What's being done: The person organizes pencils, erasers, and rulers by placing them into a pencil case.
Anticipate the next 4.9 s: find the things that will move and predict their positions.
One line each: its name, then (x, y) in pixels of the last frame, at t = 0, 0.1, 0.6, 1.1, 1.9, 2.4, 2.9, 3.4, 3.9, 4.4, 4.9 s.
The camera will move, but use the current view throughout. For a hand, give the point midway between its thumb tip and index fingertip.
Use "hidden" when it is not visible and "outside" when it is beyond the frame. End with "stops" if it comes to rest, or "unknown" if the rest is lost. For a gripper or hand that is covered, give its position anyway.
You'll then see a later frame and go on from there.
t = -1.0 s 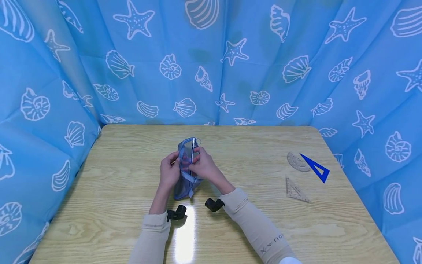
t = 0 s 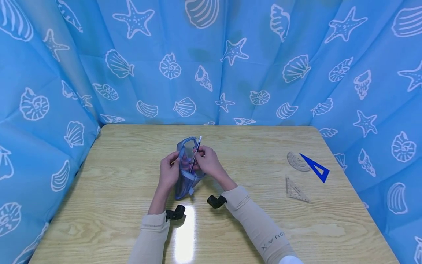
right hand: (198, 152) (198, 152) (197, 152) (194, 155) (194, 151) (208, 156) (232, 164) (251, 171) (276, 178) (292, 187) (292, 188)

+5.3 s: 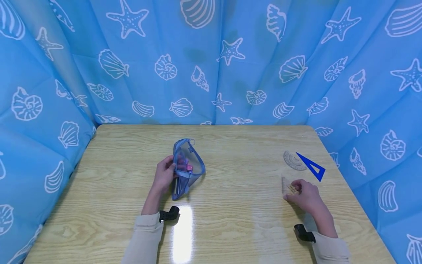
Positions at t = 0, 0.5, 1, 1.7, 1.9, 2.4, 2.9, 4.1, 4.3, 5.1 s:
clear triangle ruler: (290, 188) (287, 188) (287, 189) (283, 188) (277, 187) (258, 182) (230, 174) (188, 156) (186, 157) (184, 158)
left hand: (183, 159) (183, 159) (183, 159) (182, 159) (182, 159) (179, 159) stops
right hand: (289, 188) (288, 188) (288, 188) (287, 184) (282, 181) (263, 175) (236, 170) (198, 153) (196, 155) (195, 157)

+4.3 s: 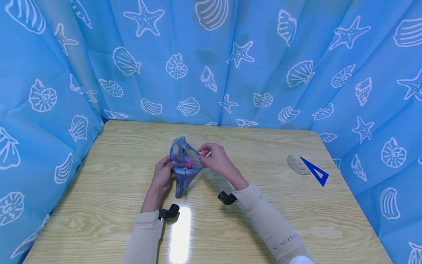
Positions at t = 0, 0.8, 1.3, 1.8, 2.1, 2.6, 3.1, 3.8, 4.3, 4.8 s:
right hand: (203, 154) (201, 156) (197, 155) (196, 156) (206, 154) (236, 161) (261, 166) (290, 168) (297, 163) (297, 166)

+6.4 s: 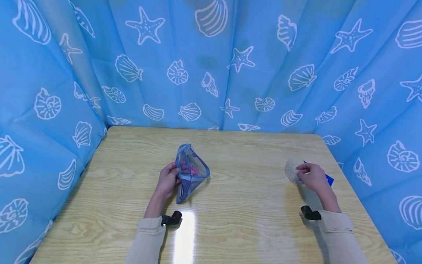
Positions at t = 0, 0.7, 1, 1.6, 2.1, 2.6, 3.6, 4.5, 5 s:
clear protractor: (293, 172) (282, 172) (273, 171) (250, 169) (227, 166) (211, 163) (193, 162) hidden hidden
right hand: (296, 170) (287, 166) (279, 166) (256, 164) (233, 161) (217, 160) (202, 162) (203, 166) (229, 168)

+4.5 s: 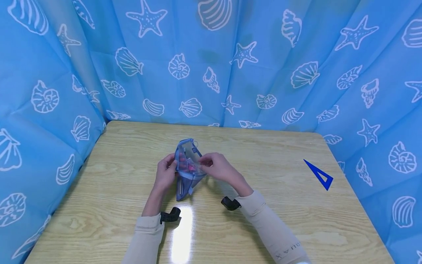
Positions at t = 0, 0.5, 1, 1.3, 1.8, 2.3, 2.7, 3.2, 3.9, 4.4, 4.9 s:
blue triangle ruler: (322, 175) (322, 175) (322, 175) (322, 175) (322, 175) (321, 174) (320, 174) (320, 176) (319, 177) (312, 175) (295, 175)
right hand: (203, 163) (229, 165) (274, 170) (297, 171) (321, 171) (322, 171) (322, 173) (321, 175) (320, 173) (313, 170) (298, 169)

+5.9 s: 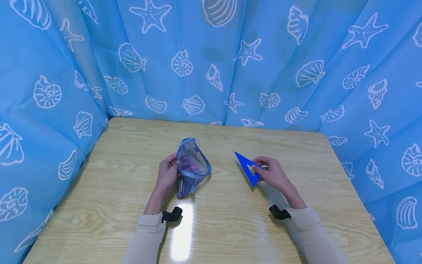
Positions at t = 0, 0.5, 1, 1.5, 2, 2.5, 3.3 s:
blue triangle ruler: (251, 169) (226, 166) (213, 161) (213, 162) (202, 161) (198, 159) (197, 167)
right hand: (253, 164) (231, 161) (217, 156) (216, 156) (206, 155) (203, 153) (204, 159)

